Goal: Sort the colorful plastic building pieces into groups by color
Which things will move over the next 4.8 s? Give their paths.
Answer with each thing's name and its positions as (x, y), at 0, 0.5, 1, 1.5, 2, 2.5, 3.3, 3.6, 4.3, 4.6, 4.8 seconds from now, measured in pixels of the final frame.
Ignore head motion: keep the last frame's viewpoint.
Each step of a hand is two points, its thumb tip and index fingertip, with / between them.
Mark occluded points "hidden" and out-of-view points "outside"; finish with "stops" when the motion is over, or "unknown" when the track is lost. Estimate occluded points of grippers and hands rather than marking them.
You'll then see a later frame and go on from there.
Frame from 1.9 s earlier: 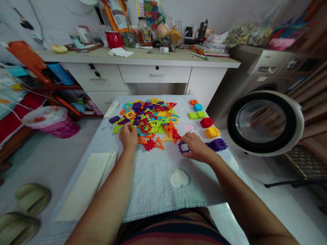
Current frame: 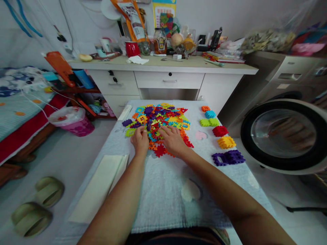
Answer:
red square piece: hidden (157, 126) (186, 127) (220, 128) stops
lime green square frame piece: hidden hidden hidden hidden hidden (129, 132) (129, 132) (129, 132) (129, 132) (124, 140) (127, 138)
left hand: (144, 131)/(144, 128) (146, 132)/(145, 128) (145, 132)/(144, 128) (146, 132)/(144, 129) (146, 133)/(144, 128) (146, 132)/(144, 128) (144, 131)/(144, 128) (144, 130)/(144, 128) (146, 131)/(145, 127) (143, 131)/(138, 129) (146, 132)/(143, 129)
right hand: (163, 139)/(157, 131) (160, 135)/(156, 130) (187, 132)/(182, 125) (223, 132)/(219, 127) (224, 131)/(219, 125) (187, 140)/(184, 134) (177, 145)/(174, 138) (177, 145)/(170, 143) (176, 144)/(170, 139) (181, 139)/(181, 137) (180, 138)/(180, 137)

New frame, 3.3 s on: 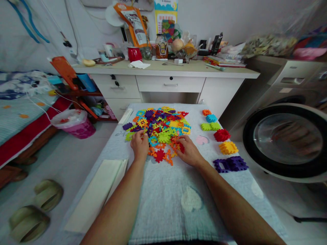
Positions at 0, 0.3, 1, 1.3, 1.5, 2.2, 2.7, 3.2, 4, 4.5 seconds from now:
red square frame piece: hidden hidden (170, 147) (170, 147) (170, 147) (170, 148) (191, 138) (194, 140) (210, 131) (207, 138)
lime green square frame piece: (129, 136) (129, 136) (129, 136) (123, 146) (126, 143) (130, 143) (131, 143) (131, 143) (131, 143) hidden
left hand: (145, 135)/(145, 132) (144, 134)/(144, 132) (146, 135)/(145, 131) (144, 135)/(138, 133) (147, 136)/(143, 133) (150, 137)/(148, 133) (163, 142)/(156, 136) (157, 142)/(156, 133) (147, 137)/(145, 132) (147, 137)/(144, 131)
right hand: (177, 150)/(174, 143) (177, 151)/(170, 148) (176, 149)/(171, 143) (182, 144)/(182, 142) (181, 143)/(181, 142) (169, 152)/(168, 149) (195, 133)/(192, 135) (192, 141)/(196, 137) (211, 136)/(205, 127) (211, 139)/(204, 136)

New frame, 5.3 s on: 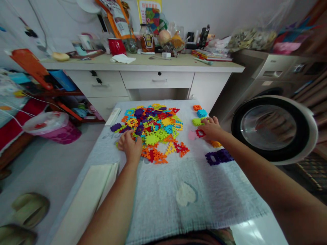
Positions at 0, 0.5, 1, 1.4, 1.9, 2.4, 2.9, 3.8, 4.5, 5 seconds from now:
red square frame piece: hidden hidden hidden hidden (159, 118) (164, 124) (172, 131) (202, 135) stops
right hand: (204, 136)/(198, 130) (203, 134)/(199, 130) (176, 131)/(174, 126) (170, 137)/(170, 132) (160, 128)/(155, 122) (168, 122)/(165, 120) (170, 135)/(171, 131) (203, 141)/(197, 132) (202, 135)/(198, 132) (201, 133)/(198, 133)

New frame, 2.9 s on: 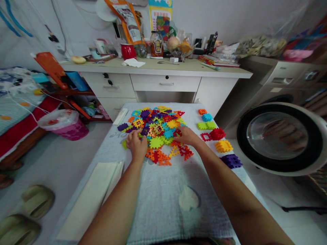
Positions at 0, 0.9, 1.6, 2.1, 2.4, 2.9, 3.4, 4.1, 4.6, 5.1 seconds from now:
red square frame piece: (177, 134) (207, 139) stops
light blue square piece: hidden hidden hidden hidden hidden hidden hidden (177, 133) (181, 131) (206, 116)
right hand: (175, 137)/(176, 134) (207, 146)/(202, 136) (207, 139)/(202, 136) (206, 138)/(203, 137) (206, 137)/(201, 133) (181, 137)/(179, 134) (169, 147)/(164, 137) (174, 136)/(173, 131) (179, 137)/(176, 128) (207, 127)/(203, 121)

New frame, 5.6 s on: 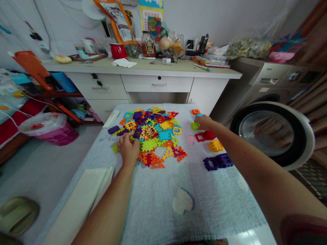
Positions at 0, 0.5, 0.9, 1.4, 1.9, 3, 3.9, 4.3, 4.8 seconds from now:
lime green square piece: hidden hidden (145, 146) (148, 145) (203, 117) hidden (203, 123) stops
left hand: (136, 140)/(134, 135) (135, 140)/(133, 135) (130, 140)/(129, 134) (133, 141)/(130, 135) (131, 140)/(129, 134) (131, 139)/(128, 133) (154, 148)/(140, 133) (154, 171)/(146, 139) (155, 159)/(146, 136)
right hand: (199, 128)/(194, 123) (175, 133)/(172, 127) (146, 151)/(146, 142) (150, 150)/(147, 142) (204, 120)/(200, 114) unknown

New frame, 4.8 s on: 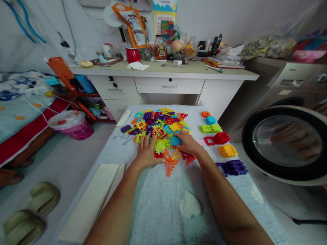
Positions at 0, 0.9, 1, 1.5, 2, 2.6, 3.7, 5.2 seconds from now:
light blue building piece: hidden (184, 129) (185, 129) (211, 114) (201, 120) stops
left hand: (163, 160)/(156, 136) (150, 138)/(145, 133) stops
right hand: (177, 146)/(173, 137) (179, 142)/(178, 134) (183, 136)/(181, 128) (210, 117)/(207, 111) (201, 123)/(198, 118) (202, 124)/(199, 118) stops

